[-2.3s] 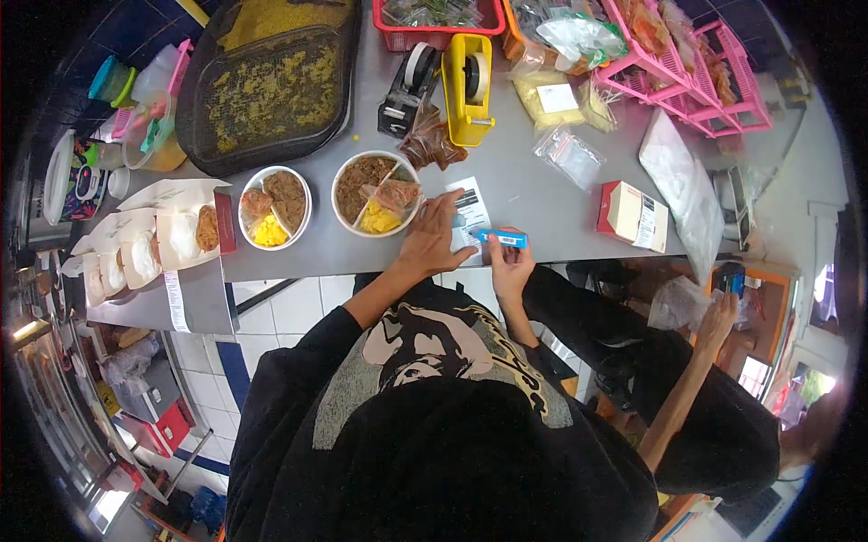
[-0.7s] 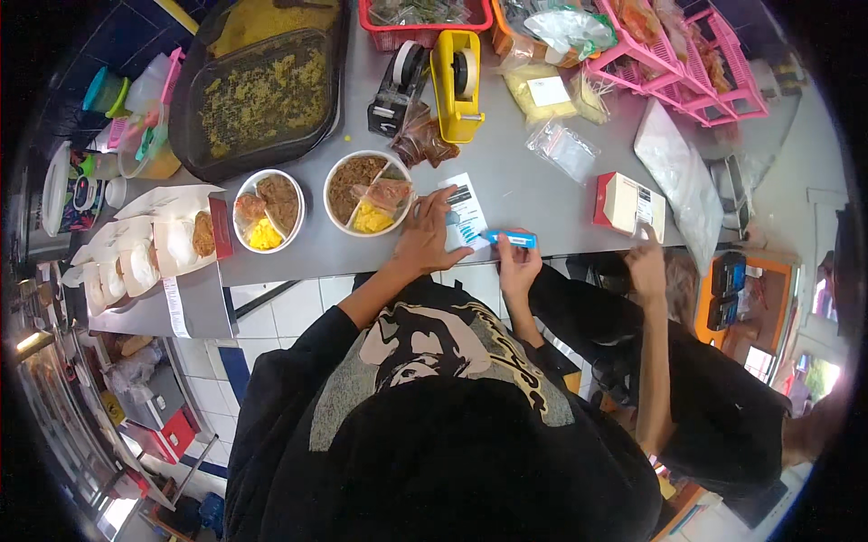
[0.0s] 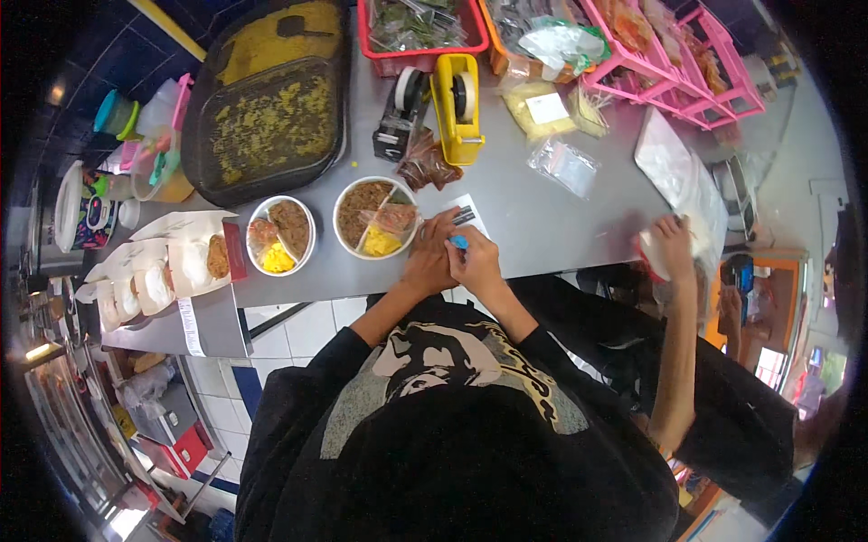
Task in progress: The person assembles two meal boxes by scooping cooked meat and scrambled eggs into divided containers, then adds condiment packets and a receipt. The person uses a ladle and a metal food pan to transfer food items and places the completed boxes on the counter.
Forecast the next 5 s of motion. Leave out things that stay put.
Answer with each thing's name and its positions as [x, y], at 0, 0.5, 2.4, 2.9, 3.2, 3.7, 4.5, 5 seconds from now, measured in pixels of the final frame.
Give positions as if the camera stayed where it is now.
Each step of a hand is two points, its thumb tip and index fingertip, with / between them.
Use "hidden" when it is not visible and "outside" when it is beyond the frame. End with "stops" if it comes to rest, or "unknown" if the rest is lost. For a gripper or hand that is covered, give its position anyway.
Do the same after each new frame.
blue highlighter pen: [460, 243] [537, 197] [553, 158] stops
green and white plastic bag: [563, 46] [563, 46] [569, 64] [580, 58] [560, 64] [552, 47] [530, 9] [530, 9]
bunch of wrapped black spoons: [526, 19] [526, 19] [526, 19] [526, 19] [527, 13] [509, 22] [503, 16] [503, 28]
left hand: [463, 260]/[457, 224] [476, 270]/[463, 218] [151, 118]/[158, 131] outside [531, 61]/[547, 12] [523, 64]/[526, 34] [501, 40]/[514, 23] [501, 15]/outside
right hand: [450, 245]/[452, 234] [522, 199]/[527, 199] [542, 70]/[545, 68] [538, 66]/[542, 59] [522, 82]/[528, 76] [546, 48]/[553, 40] outside outside

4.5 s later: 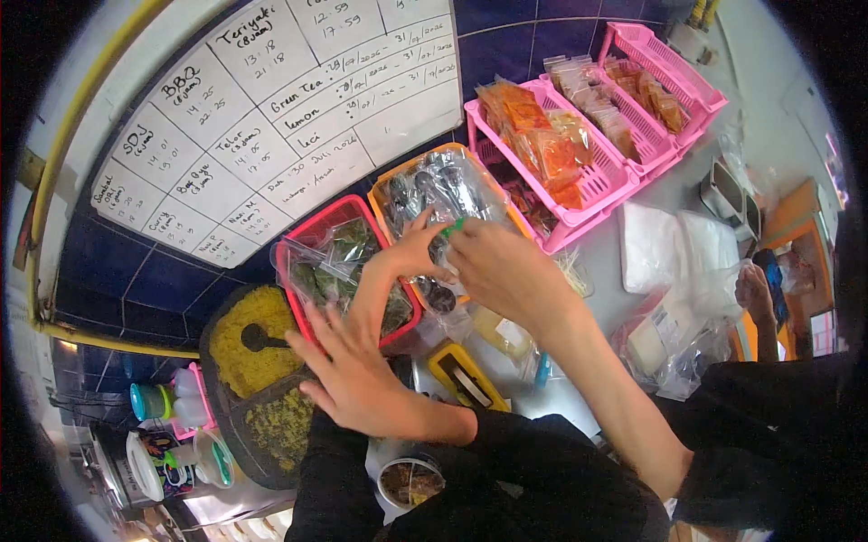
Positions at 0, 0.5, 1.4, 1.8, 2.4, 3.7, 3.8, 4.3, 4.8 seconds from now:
clear bag of plastic lids: hidden hidden [482, 184] [477, 189] [460, 190] [473, 206] [464, 204] [470, 201] [418, 136]
green and white plastic bag: [450, 241] [450, 241] [450, 241] [450, 241] [450, 241] [473, 277] [475, 278] [467, 294] [467, 294]
bunch of wrapped black spoons: [434, 196] [437, 197] [422, 198] [418, 206] [419, 197] [419, 218] stops
left hand: [444, 256]/[447, 223] [431, 203]/[392, 190] [467, 212]/[418, 200] [441, 217]/[402, 215] [444, 211]/[394, 194] [489, 276]/[482, 232] [480, 284]/[478, 240] [485, 280]/[481, 236] [484, 266]/[482, 235]
right hand: [316, 369]/[306, 316] [279, 185]/[277, 172] [440, 157]/[448, 164] [435, 185]/[441, 180] [424, 162]/[425, 144] [508, 255]/[508, 248] [488, 221]/[489, 217] [438, 186]/[448, 182] [444, 146]/[448, 117]

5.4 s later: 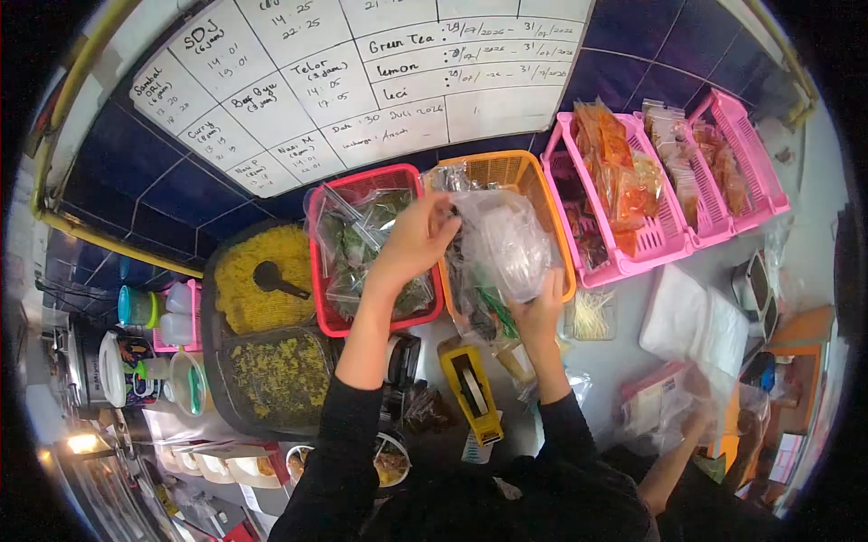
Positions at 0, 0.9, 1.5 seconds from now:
left hand: [447, 224]/[456, 203] [475, 249]/[484, 217] [491, 256]/[489, 207]
right hand: [510, 288]/[539, 260] [538, 278]/[542, 262] [547, 203]/[538, 188]

